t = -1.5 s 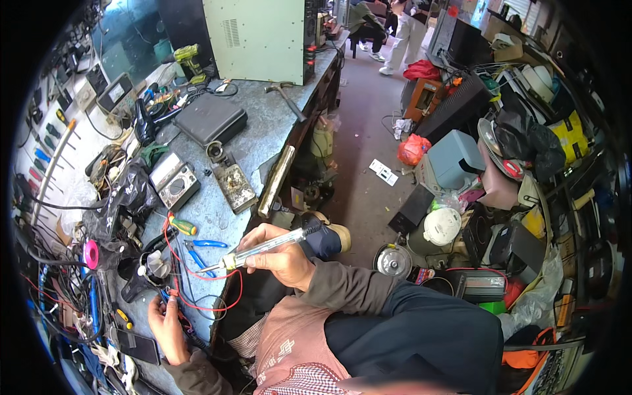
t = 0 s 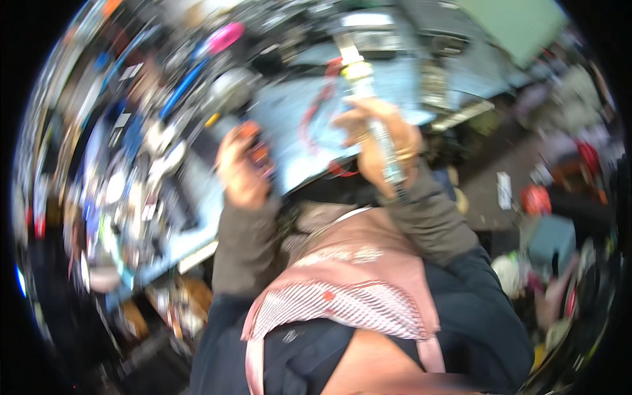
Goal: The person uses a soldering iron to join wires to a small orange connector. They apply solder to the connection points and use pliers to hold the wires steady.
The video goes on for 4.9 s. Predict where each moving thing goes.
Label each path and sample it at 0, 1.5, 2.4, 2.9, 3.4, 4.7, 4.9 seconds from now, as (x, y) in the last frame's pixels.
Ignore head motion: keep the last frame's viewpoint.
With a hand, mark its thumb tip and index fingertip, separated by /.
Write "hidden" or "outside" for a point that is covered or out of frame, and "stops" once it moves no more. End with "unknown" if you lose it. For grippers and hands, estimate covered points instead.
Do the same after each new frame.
soldering iron with clear handle: (367, 109) (272, 142) (273, 143) (272, 141) (380, 127) (473, 113) (473, 115)
opened black hair dryer with orange switches: (242, 117) (227, 136) (228, 136) (231, 135) (209, 148) (196, 159) (196, 158)
left hand: (243, 139)/(248, 125) (241, 162)/(228, 154) (242, 166)/(237, 160) (244, 163)/(241, 162) (225, 174)/(222, 171) (213, 187)/(209, 185) (213, 187)/(209, 185)
right hand: (342, 134)/(345, 108) (259, 178)/(256, 153) (261, 179)/(257, 152) (261, 176)/(257, 154) (359, 152)/(374, 114) (476, 105)/(475, 107) (476, 107)/(475, 108)

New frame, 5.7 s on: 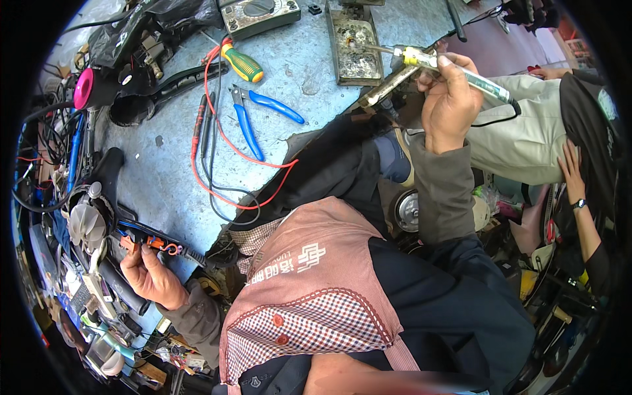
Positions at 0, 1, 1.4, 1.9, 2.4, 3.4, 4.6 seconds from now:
soldering iron with clear handle: (434, 65) (242, 151) (179, 177) (175, 169) (178, 164) (177, 166) (179, 170)
opened black hair dryer with orange switches: (114, 229) (129, 205) stops
left hand: (143, 250)/(139, 250) (154, 228)/(150, 227) (155, 222)/(151, 220) stops
right hand: (444, 59)/(442, 57) (269, 160)/(244, 119) (190, 181)/(173, 157) (187, 171)/(169, 148) (191, 163)/(173, 143) (196, 165)/(172, 148) (196, 173)/(176, 153)

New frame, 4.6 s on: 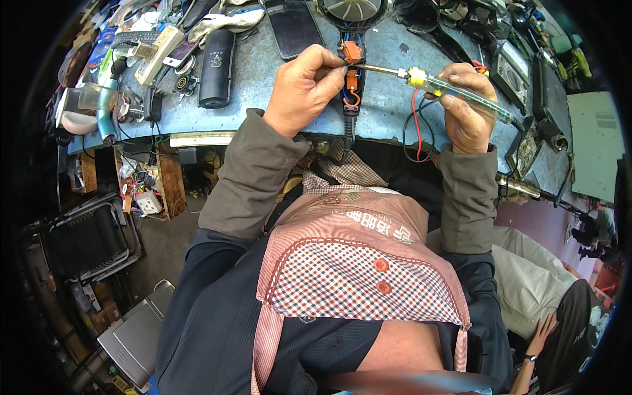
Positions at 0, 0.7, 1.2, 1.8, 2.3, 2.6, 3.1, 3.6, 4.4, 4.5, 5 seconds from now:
soldering iron with clear handle: (434, 85) (437, 86) (440, 87) (445, 87) (443, 83) (444, 82) (443, 82) (444, 84) (463, 85) (465, 85) (472, 84)
right hand: (443, 101)/(451, 80) (440, 101)/(450, 79) (439, 103)/(450, 81) (441, 106)/(451, 84) (438, 106)/(448, 85) (439, 106)/(448, 84) (439, 105)/(447, 84) (437, 106)/(446, 85) (466, 105)/(470, 82) (465, 106)/(469, 83) (462, 102)/(465, 80)

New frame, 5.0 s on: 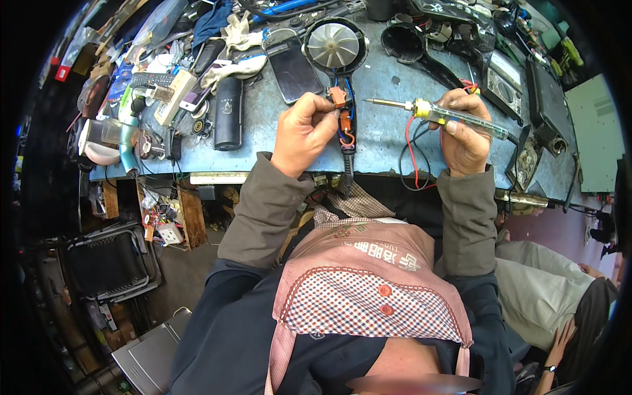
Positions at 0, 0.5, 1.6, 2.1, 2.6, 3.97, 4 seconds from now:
soldering iron with clear handle: (440, 114) (437, 118) (574, 166) (569, 168) stops
right hand: (451, 127)/(452, 104) (445, 128)/(445, 106) (567, 145)/(573, 155) (564, 148)/(564, 154) (421, 137)/(423, 130) (343, 144)/(354, 113) (343, 144)/(355, 113)

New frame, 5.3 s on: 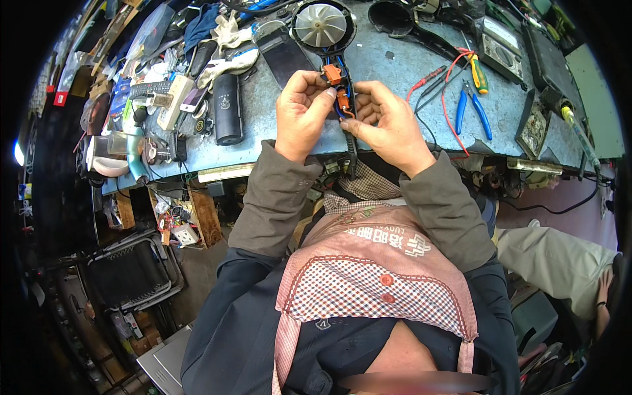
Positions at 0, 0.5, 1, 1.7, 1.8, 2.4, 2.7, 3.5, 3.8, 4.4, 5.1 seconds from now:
opened black hair dryer with orange switches: (330, 60) (333, 38) (327, 21) (319, 22) (320, 23) (323, 24) (335, 35) (389, 45) (399, 51) (389, 58) (389, 58)
small glass jar of flux: (159, 150) (159, 150) (159, 150) (159, 150) (159, 150) (159, 150) (159, 150) (159, 150) (159, 150) (151, 150) (146, 151)
left hand: (331, 91)/(327, 82) (316, 65)/(336, 58) (305, 46)/(327, 53) (299, 43)/(321, 50) (300, 44)/(322, 51) (303, 48)/(321, 50) (322, 65)/(340, 59) (376, 78)/(390, 62) (391, 81)/(397, 73) (224, 89)/(213, 85) (153, 153)/(144, 148)
right hand: (344, 124)/(352, 93) (335, 109)/(344, 76) (323, 84)/(335, 65) (318, 82)/(329, 60) (319, 84)/(330, 60) (321, 94)/(337, 66) (337, 113)/(348, 79) (413, 106)/(418, 99) (418, 106)/(422, 101) (417, 109)/(420, 103) (403, 109)/(410, 103)

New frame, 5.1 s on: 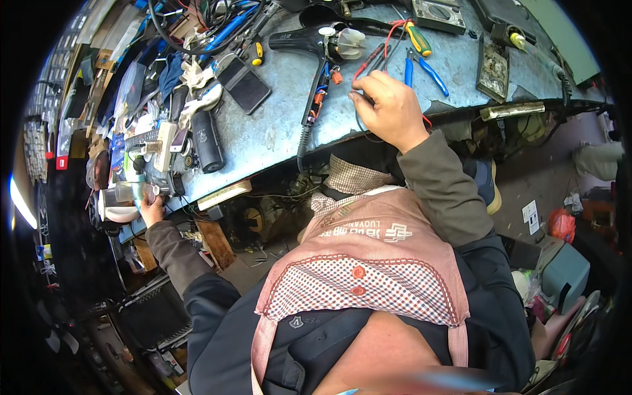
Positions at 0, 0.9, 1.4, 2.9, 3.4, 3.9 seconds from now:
small glass jar of flux: (153, 193) (382, 122) (401, 108) (280, 73) stops
round metal jar lid: hidden (390, 121) (412, 87) (434, 53) (428, 53) (427, 53)
left hand: (159, 194)/(150, 190) (390, 143)/(387, 105) (418, 145)/(415, 92) (285, 96)/(250, 68) (258, 100)/(224, 89) (245, 104)/(221, 91)
right hand: (353, 96)/(358, 89) (377, 129)/(396, 101) (411, 87)/(407, 70) (435, 69)/(435, 62) (440, 73)/(438, 65) (442, 76)/(438, 68)

